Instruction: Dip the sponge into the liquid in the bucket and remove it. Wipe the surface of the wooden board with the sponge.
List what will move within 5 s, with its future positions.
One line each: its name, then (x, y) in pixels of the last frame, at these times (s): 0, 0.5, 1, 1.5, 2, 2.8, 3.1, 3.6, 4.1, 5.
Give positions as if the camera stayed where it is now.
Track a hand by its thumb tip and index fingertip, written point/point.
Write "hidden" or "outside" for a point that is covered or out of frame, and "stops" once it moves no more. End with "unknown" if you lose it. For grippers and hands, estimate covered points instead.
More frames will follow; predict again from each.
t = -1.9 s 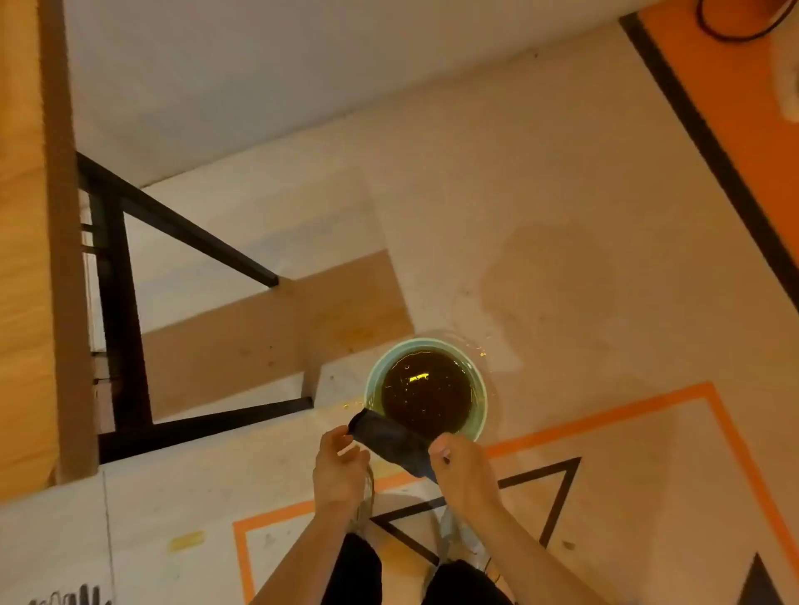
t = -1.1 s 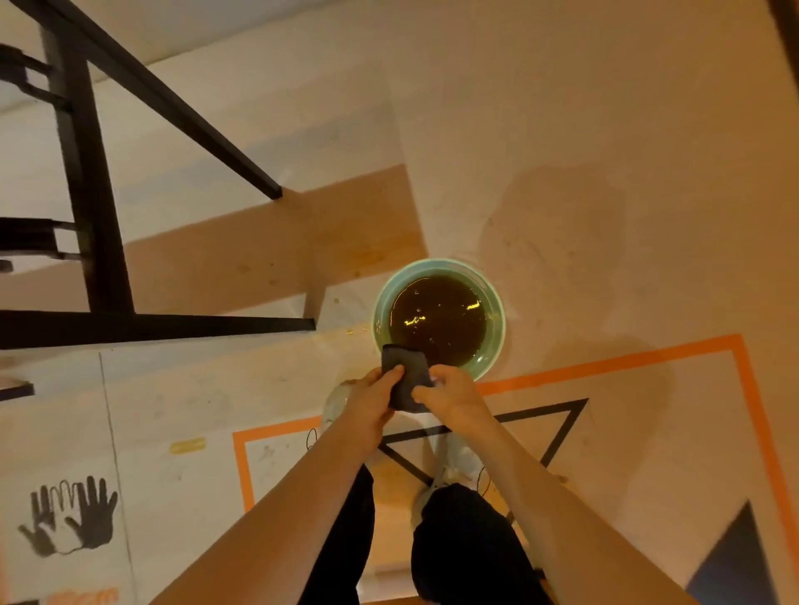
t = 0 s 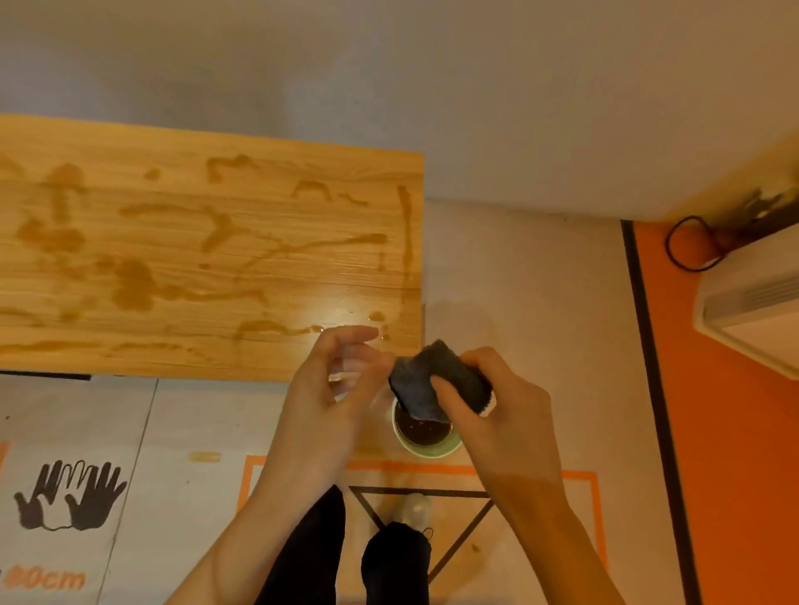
dark gray sponge cloth: (437, 382) (312, 300) (339, 250) (400, 155) (398, 205) (376, 146) (352, 201) (332, 200) (324, 203) (375, 200)
left hand: (396, 360)/(384, 331) (314, 301)/(330, 289) (339, 236)/(347, 226) (286, 184)/(284, 161) (274, 187)/(271, 160) (272, 184)/(268, 157) (272, 187)/(268, 160) (272, 185)/(268, 158) (271, 188)/(269, 160) (250, 243)/(249, 211)
right hand: (432, 382)/(441, 371) (318, 297)/(302, 289) (338, 216)/(329, 241) (392, 160)/(393, 137) (379, 217)/(390, 189) (360, 144)/(374, 127) (332, 213)/(342, 188) (314, 215)/(318, 185) (309, 220)/(308, 186) (354, 204)/(372, 182)

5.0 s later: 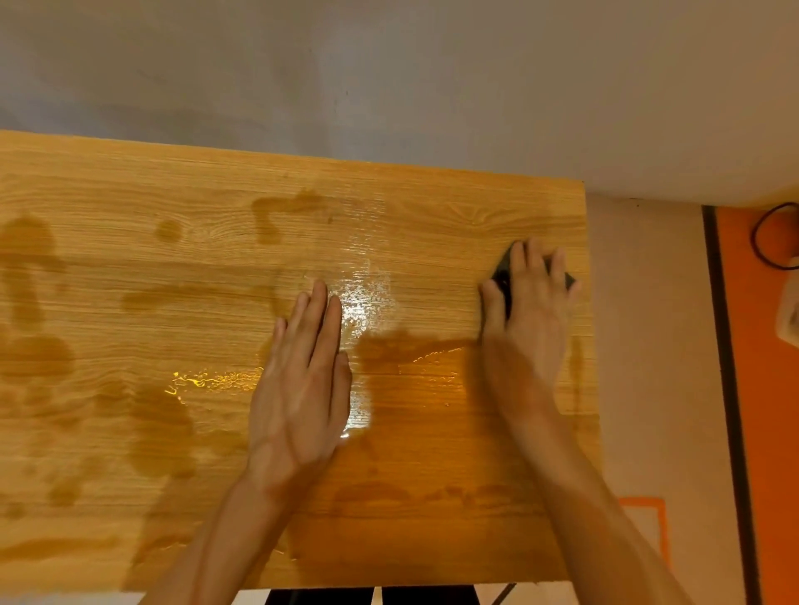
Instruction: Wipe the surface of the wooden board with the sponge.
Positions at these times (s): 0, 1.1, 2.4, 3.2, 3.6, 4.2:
dark gray sponge cloth: (529, 276) (540, 343) (459, 415) (422, 422) (423, 530) (509, 465)
left hand: (338, 350)/(330, 294) (334, 350)/(328, 296) (340, 389)/(319, 324) (325, 457)/(306, 393) (324, 458)/(306, 394) (323, 465)/(303, 394)
right hand: (495, 281)/(521, 242) (506, 352)/(533, 310) (435, 443)/(435, 387) (385, 446)/(391, 389) (397, 552)/(390, 500) (477, 464)/(484, 417)

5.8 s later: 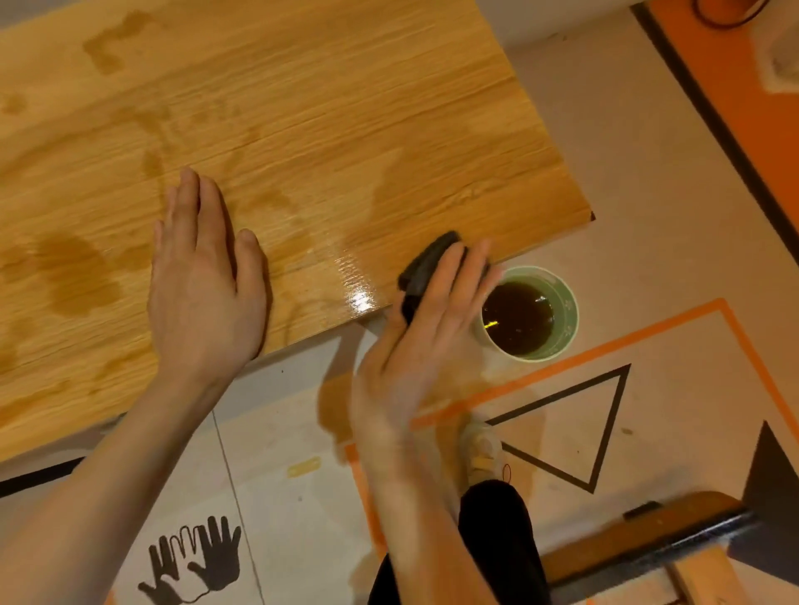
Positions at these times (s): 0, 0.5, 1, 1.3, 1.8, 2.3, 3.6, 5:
dark gray sponge cloth: hidden hidden (605, 245) (587, 183) (507, 71) (539, 101) outside outside
left hand: (235, 226)/(194, 176) (235, 229)/(195, 178) (240, 233)/(197, 180) (247, 216)/(203, 165) (275, 134)/(241, 94) (276, 132)/(243, 91) (278, 142)/(248, 101) (79, 138)/(42, 99)

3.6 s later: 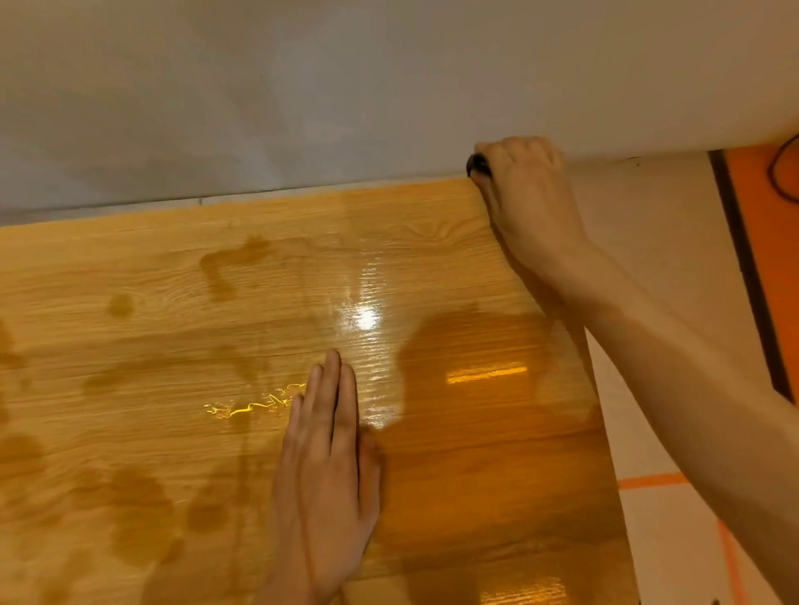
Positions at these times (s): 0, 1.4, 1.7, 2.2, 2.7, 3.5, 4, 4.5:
dark gray sponge cloth: (489, 166) (204, 197) (373, 176) (201, 211) (233, 216) (296, 345) (305, 379) (223, 374)
left hand: (363, 425)/(343, 361) (175, 365)/(148, 310) (175, 364)/(150, 307) (172, 364)/(147, 309) (173, 361)/(148, 307) (171, 364)/(143, 311) (161, 376)/(138, 322) (107, 475)/(86, 415)
right hand: (482, 165)/(485, 149) (177, 193)/(196, 187) (352, 170)/(370, 181) (204, 241)/(196, 196) (223, 247)/(219, 196) (297, 373)/(273, 315) (306, 413)/(279, 353) (216, 399)/(181, 347)

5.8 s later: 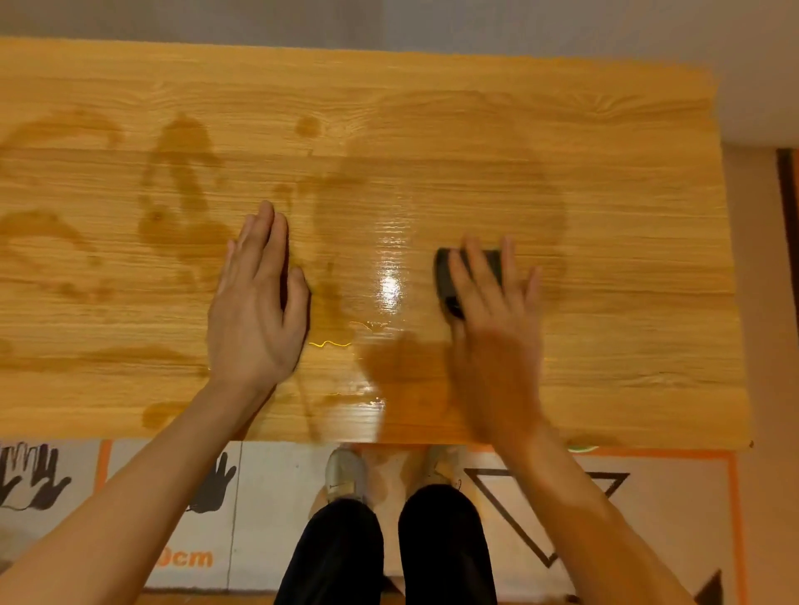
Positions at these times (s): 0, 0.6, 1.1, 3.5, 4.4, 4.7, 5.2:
dark gray sponge cloth: (468, 281) (451, 301) (383, 346) (327, 431) (373, 410) (360, 398) (263, 353)
left hand: (291, 264)/(271, 214) (289, 263)/(271, 213) (289, 263)/(271, 210) (213, 310)/(221, 251) (202, 312)/(208, 257) (202, 315)/(206, 259) (184, 304)/(190, 248)
right hand: (453, 310)/(461, 250) (436, 331)/(446, 272) (363, 371)/(368, 315) (314, 434)/(340, 424) (348, 419)/(377, 376) (361, 425)/(357, 371) (256, 380)/(253, 322)

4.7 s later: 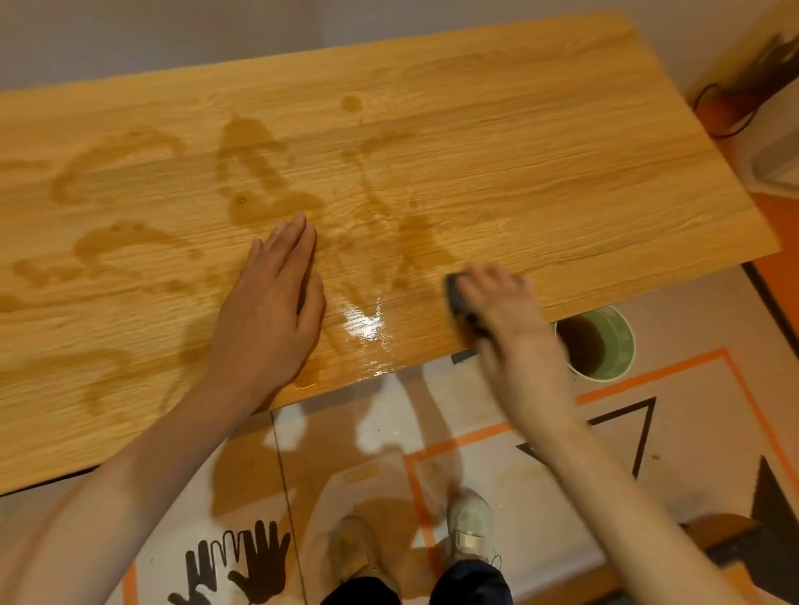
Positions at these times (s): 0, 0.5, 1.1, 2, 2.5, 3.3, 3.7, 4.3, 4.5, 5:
dark gray sponge cloth: (478, 304) (378, 294) (382, 260) (375, 182) (330, 158) (414, 229) (440, 104) (432, 67) (351, 110) (355, 54)
left hand: (316, 270)/(304, 221) (298, 263)/(285, 216) (277, 242)/(258, 204) (253, 212)/(232, 173) (252, 215)/(229, 171) (254, 207)/(232, 167) (238, 179)/(218, 143) (235, 126)/(211, 94) stops
right hand: (484, 332)/(470, 278) (375, 325)/(363, 265) (389, 283)/(365, 234) (361, 207)/(344, 169) (327, 180)/(307, 140) (420, 259)/(380, 207) (442, 126)/(421, 88) (420, 88)/(410, 65) (338, 140)/(321, 93) (347, 75)/(330, 28)

